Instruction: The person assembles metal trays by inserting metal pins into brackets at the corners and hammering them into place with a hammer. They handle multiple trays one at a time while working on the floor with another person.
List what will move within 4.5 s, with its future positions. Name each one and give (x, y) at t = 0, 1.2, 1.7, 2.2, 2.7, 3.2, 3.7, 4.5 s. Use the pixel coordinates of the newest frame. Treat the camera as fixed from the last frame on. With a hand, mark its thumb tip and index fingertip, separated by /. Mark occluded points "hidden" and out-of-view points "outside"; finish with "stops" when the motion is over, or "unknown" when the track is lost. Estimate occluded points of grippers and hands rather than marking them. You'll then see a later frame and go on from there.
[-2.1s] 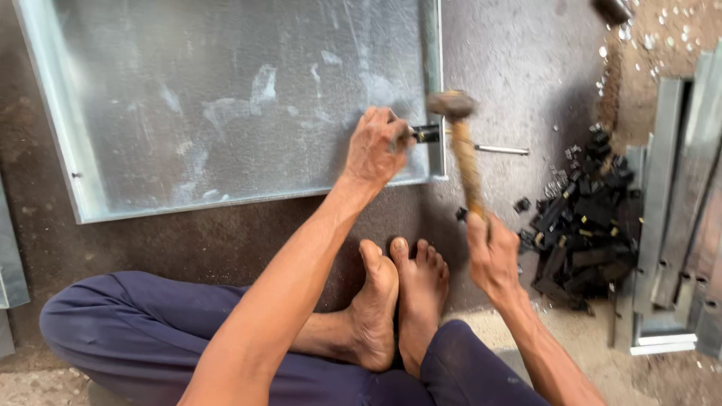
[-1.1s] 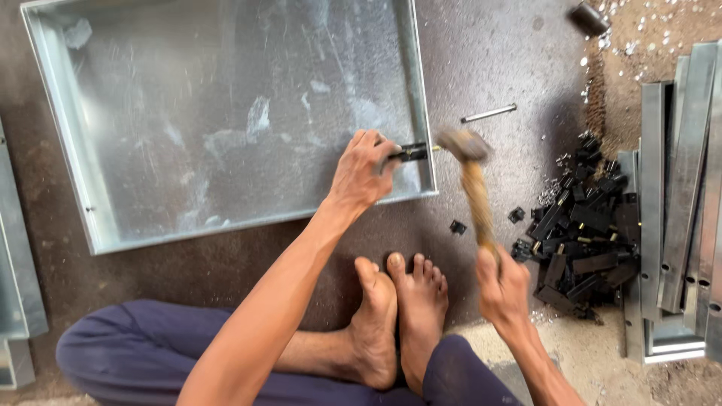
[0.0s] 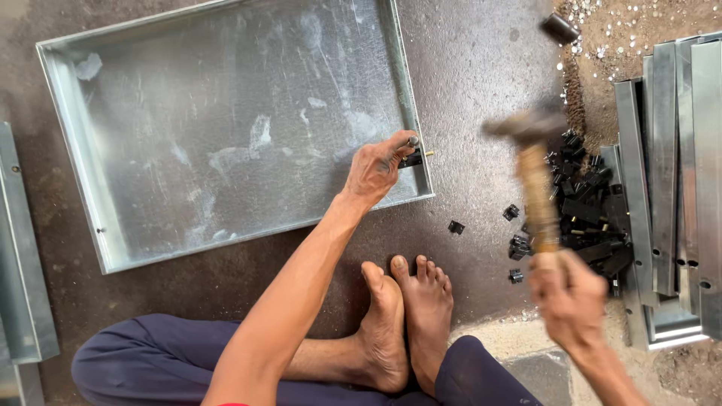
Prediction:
wooden-handled hammer: (538, 197) (507, 226) (510, 223) (510, 220) (515, 191) (489, 258) (526, 279) (526, 279)
thin steel punch rod: (412, 143) (505, 207) stops
thick steel cylinder: (558, 29) (570, 25) (489, 60) (417, 150) (408, 147) (403, 164) (476, 198) (476, 198)
left hand: (408, 149)/(415, 133) (526, 46)/(560, 19) (487, 88)/(487, 68) (399, 151)/(418, 135) (399, 146)/(412, 129) (404, 157)/(419, 149) (411, 173)/(406, 159) (387, 218)/(371, 212)
right hand: (543, 257)/(532, 267) (516, 270)/(512, 282) (517, 272)/(515, 290) (526, 277)/(519, 293) (516, 254)/(504, 274) (510, 311)/(517, 327) (553, 177)/(566, 162) (440, 247)/(437, 229)

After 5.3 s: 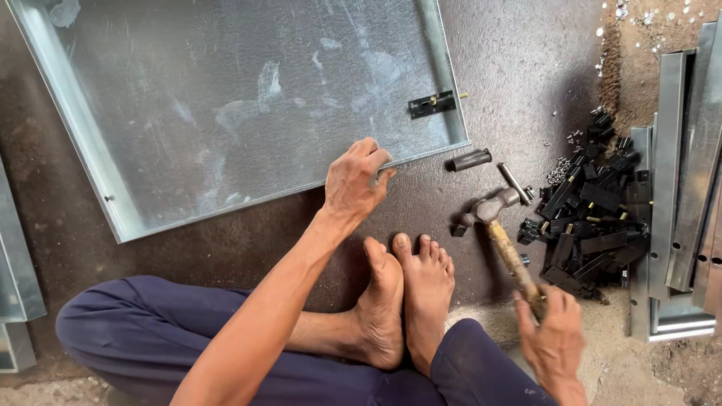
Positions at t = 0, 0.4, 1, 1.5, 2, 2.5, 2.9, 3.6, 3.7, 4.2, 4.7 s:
galvanized metal tray: (243, 73) (254, 89) (234, 89) (239, 89) (238, 92) (231, 90) (233, 86) (241, 78) (241, 83) (239, 90) (229, 49)
wooden-handled hammer: (510, 254) (516, 288) (517, 266) (473, 180) (475, 180) (485, 186) (470, 197) (547, 174) (461, 197) (515, 143) (513, 147)
black latch bracket with brass pin: (432, 105) (432, 105) (432, 105) (432, 105) (432, 105) (432, 105) (423, 118) (438, 106) (435, 109) (427, 114) (30, 17)
left hand: (394, 172)/(386, 163) (404, 145)/(389, 142) (388, 176)/(381, 166) (392, 176)/(388, 171) (393, 174)/(389, 168) (402, 143)/(395, 146) (416, 107)/(396, 93) (421, 100)/(400, 79) (418, 105)/(397, 79) (423, 110)/(404, 102) (346, 122)/(320, 88)
right hand: (515, 297)/(542, 288) (455, 194)/(461, 164) (533, 321)/(549, 313) (475, 242)/(474, 250) (478, 237)/(476, 259) (488, 241)/(481, 264) (480, 243)/(472, 258) (473, 230)/(467, 230) (471, 246)/(469, 259) (516, 204)/(521, 188) (405, 186)/(416, 160)

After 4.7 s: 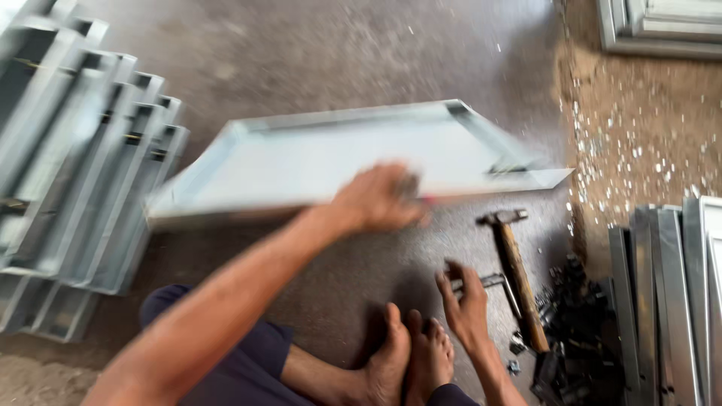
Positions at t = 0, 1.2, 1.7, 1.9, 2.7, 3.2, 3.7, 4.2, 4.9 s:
galvanized metal tray: (350, 164) (334, 195) (309, 197) stops
wooden-handled hammer: (516, 274) (516, 274) (516, 274) (516, 274) (516, 274) (516, 274) (516, 274) (516, 274) (484, 223)
black latch bracket with brass pin: hidden hidden hidden (602, 337) (425, 182) (438, 145) (443, 132) (451, 135) (440, 148)
left hand: (419, 216)/(406, 194) (386, 289)/(367, 277) (370, 308)/(361, 291) (492, 308)/(485, 296) (397, 208)/(394, 194) (420, 172)/(419, 165) (424, 167)/(421, 159) (435, 168)/(430, 162) (424, 176)/(421, 174)
right hand: (438, 279)/(448, 263) (569, 316)/(581, 304) (566, 321)/(593, 315) (589, 342)/(587, 338) (572, 276)/(576, 278) (458, 171)/(454, 164) (436, 170)/(441, 173) (489, 235)/(516, 222) (485, 224)/(483, 239)

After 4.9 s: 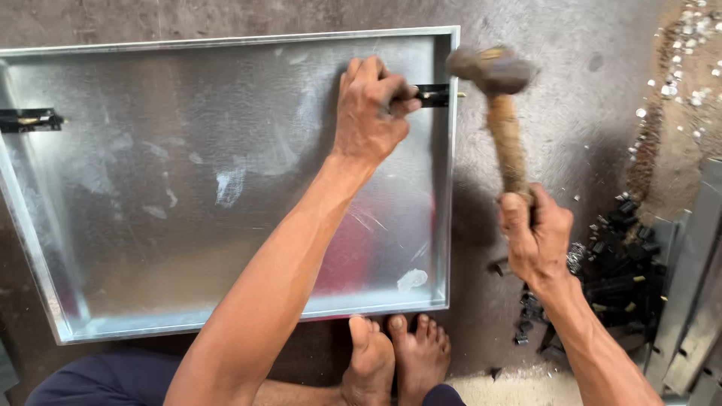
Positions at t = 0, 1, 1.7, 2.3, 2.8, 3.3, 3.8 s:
wooden-handled hammer: (508, 141) (649, 167) (600, 199) outside (581, 124) (570, 191) (564, 210)
black latch bracket with brass pin: (429, 96) (463, 95) stops
thin steel punch rod: hidden hidden (440, 42) (445, 73) (449, 68) (484, 123) (484, 123)
thick steel cylinder: (499, 266) (499, 266) (499, 266) (499, 266) (499, 266) (511, 240) (437, 58)
left hand: (411, 102)/(405, 101) (520, 272)/(539, 262) (451, 76)/(456, 42) (441, 88)/(449, 63) (446, 78)/(456, 62) (488, 209)/(497, 204) (439, 72)/(458, 41)
right hand: (509, 196)/(504, 205) (647, 226)/(623, 252) (597, 258)/(580, 278) (690, 263)/(633, 242) (571, 215)/(562, 240) (583, 235)/(581, 262) (568, 266)/(562, 291)

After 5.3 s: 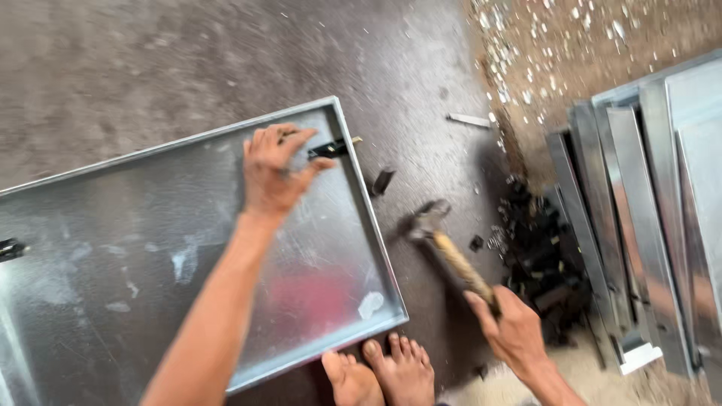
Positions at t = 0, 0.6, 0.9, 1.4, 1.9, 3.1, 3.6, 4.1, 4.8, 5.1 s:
galvanized metal tray: (180, 265) (180, 265) (180, 265) (206, 271) (202, 279) (213, 256) (205, 264) stops
wooden-handled hammer: (457, 265) (448, 279) (448, 279) (448, 279) (448, 279) (485, 247) (404, 196) (413, 194) (407, 187) (401, 190)
black latch bracket with brass pin: (329, 149) (336, 134) (335, 141) (329, 150) (329, 150) (329, 150) (333, 150) (326, 150) (303, 156) (298, 159)
thin steel punch rod: (469, 120) (473, 128) (497, 198) (515, 214) stops
left hand: (331, 167)/(314, 135) (327, 154)/(318, 138) (323, 144)/(315, 132) (313, 349)/(303, 347) (307, 362)/(296, 363) (313, 337)/(304, 331) (333, 139)/(302, 81) (338, 143)/(309, 95) (337, 135)/(305, 77) (334, 143)/(295, 76)
right hand: (473, 297)/(492, 301) (475, 133)/(479, 135) (490, 205)/(491, 196) (506, 211)/(510, 202) (504, 220)/(506, 216) (508, 298)/(513, 285) (429, 250)/(428, 261) (436, 246)/(440, 270) (433, 246)/(437, 268) (431, 233)/(441, 264)

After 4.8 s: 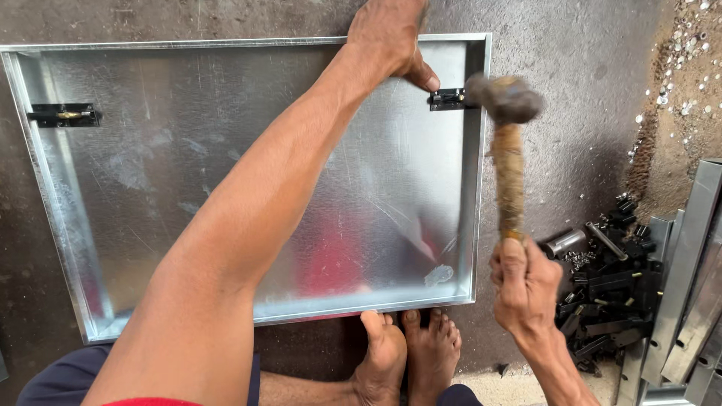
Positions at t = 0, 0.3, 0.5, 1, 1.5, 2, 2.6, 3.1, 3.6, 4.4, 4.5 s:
galvanized metal tray: (257, 180) (257, 180) (255, 184) (265, 181) (260, 173) (284, 182) outside outside outside hidden hidden
wooden-handled hammer: (509, 175) (498, 176) (651, 199) (538, 171) (550, 177) (468, 362) stops
left hand: (437, 89)/(428, 8) (428, 96)/(419, 2) (429, 100)/(421, 8) (435, 91)/(421, 1) (443, 74)/(421, 46) (265, 309)/(286, 317) outside outside outside (414, 341)/(424, 331) (485, 387)/(486, 344)
right hand: (512, 247)/(498, 268) (507, 231)/(499, 265) (516, 250)/(498, 274) (519, 225)/(502, 247) (554, 216)/(570, 212) (401, 315)/(413, 292) (187, 321)/(107, 247) outside outside (706, 296)/(710, 295) outside

